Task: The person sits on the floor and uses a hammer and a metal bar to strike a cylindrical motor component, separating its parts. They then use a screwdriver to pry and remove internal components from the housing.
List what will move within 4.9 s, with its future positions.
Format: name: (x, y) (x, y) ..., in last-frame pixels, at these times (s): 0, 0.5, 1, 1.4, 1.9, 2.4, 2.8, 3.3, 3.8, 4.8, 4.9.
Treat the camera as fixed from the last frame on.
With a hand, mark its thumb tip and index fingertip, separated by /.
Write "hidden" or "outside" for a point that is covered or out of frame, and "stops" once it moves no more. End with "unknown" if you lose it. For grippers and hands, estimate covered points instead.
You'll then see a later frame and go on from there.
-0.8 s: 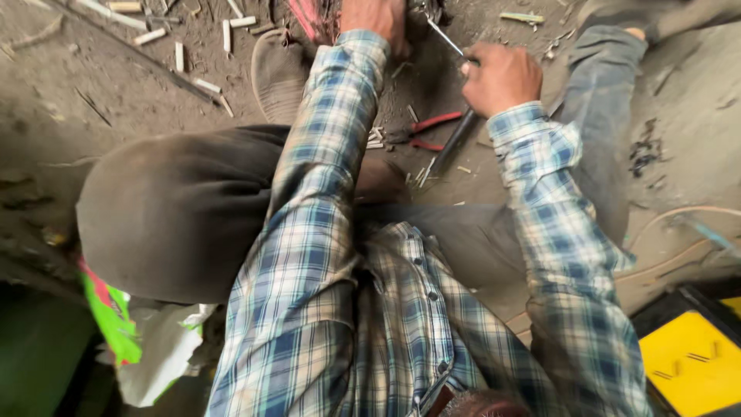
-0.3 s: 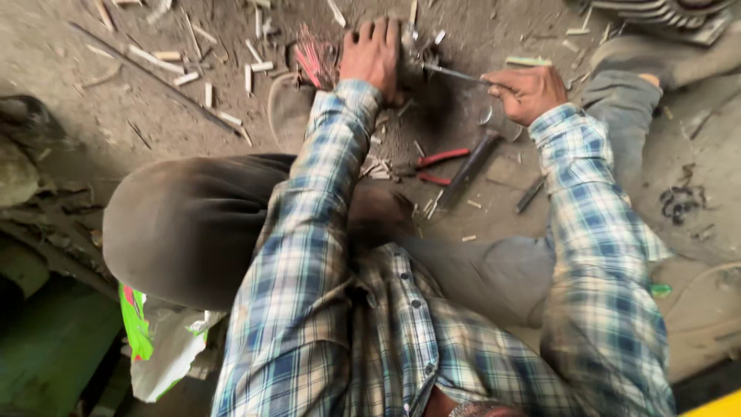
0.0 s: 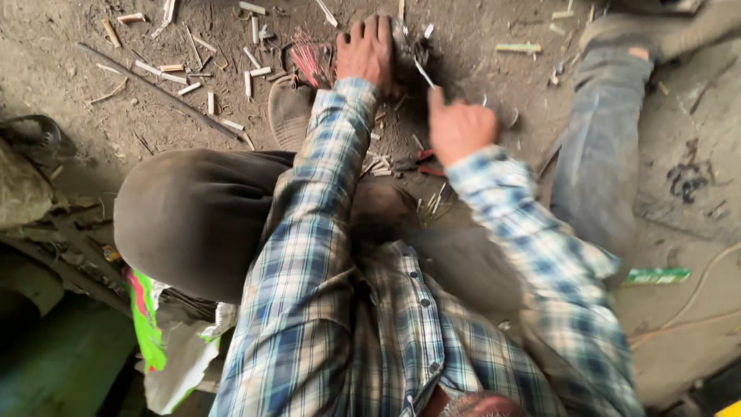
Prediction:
green-handled screwdriver: (432, 86) (423, 96) (415, 89) (421, 91) (428, 93) (432, 61) (457, 67) (454, 75) (431, 102) (427, 97) (432, 101)
cylindrical metal motor component: (404, 49) (405, 48) (405, 43) (404, 47) (398, 42) (404, 31) (401, 56) (395, 77) (395, 58) stops
left hand: (397, 90)/(378, 13) (396, 87)/(377, 9) (389, 61)/(381, 9) (401, 84)/(386, 11) (391, 77)/outside (391, 60)/outside (385, 56)/outside (387, 113)/(378, 37) (391, 88)/(374, 15) (394, 95)/(366, 18) (394, 91)/(367, 15)
right hand: (446, 109)/(448, 95) (423, 124)/(433, 99) (399, 108)/(400, 102) (406, 114)/(422, 92) (423, 114)/(423, 102) (436, 73)/(434, 63) (468, 78)/(473, 81) (469, 76)/(493, 70) (436, 108)/(441, 109) (439, 107)/(441, 95) (440, 116)/(446, 103)

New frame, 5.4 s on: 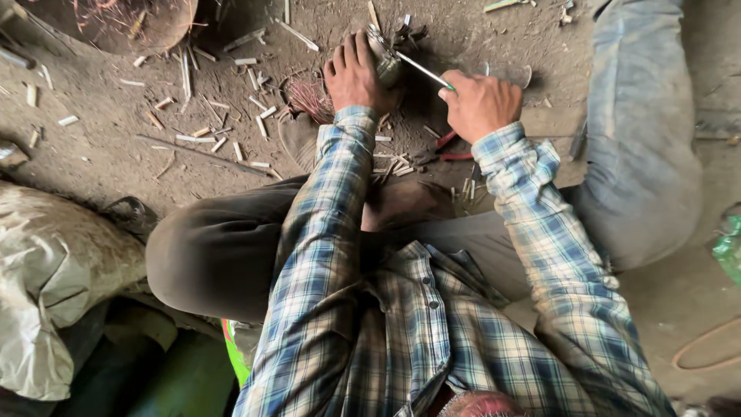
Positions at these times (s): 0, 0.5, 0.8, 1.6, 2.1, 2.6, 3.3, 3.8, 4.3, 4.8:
green-handled screwdriver: (439, 80) (426, 77) (445, 45) (431, 74) (424, 61) (427, 34) (411, 44) (417, 37) (434, 57) (462, 88)
cylindrical metal motor component: (388, 59) (389, 67) (388, 66) (393, 49) (396, 62) (387, 56) (386, 62) (390, 64) (399, 57) (400, 73)
left hand: (397, 89)/(356, 32) (395, 87)/(358, 37) (376, 70)/(364, 40) (372, 61)/(361, 30) (373, 65)/(363, 33) (401, 77)/(353, 36) (373, 70)/(354, 42) (405, 84)/(353, 40) (408, 90)/(364, 46) (395, 83)/(374, 48)
right hand: (445, 93)/(449, 83) (443, 88)/(444, 82) (463, 43)/(461, 34) (444, 94)/(444, 86) (432, 70)/(439, 56) (435, 26)/outside (424, 37)/(409, 16) (433, 21)/outside (450, 73)/(453, 59) (471, 107)/(477, 93)

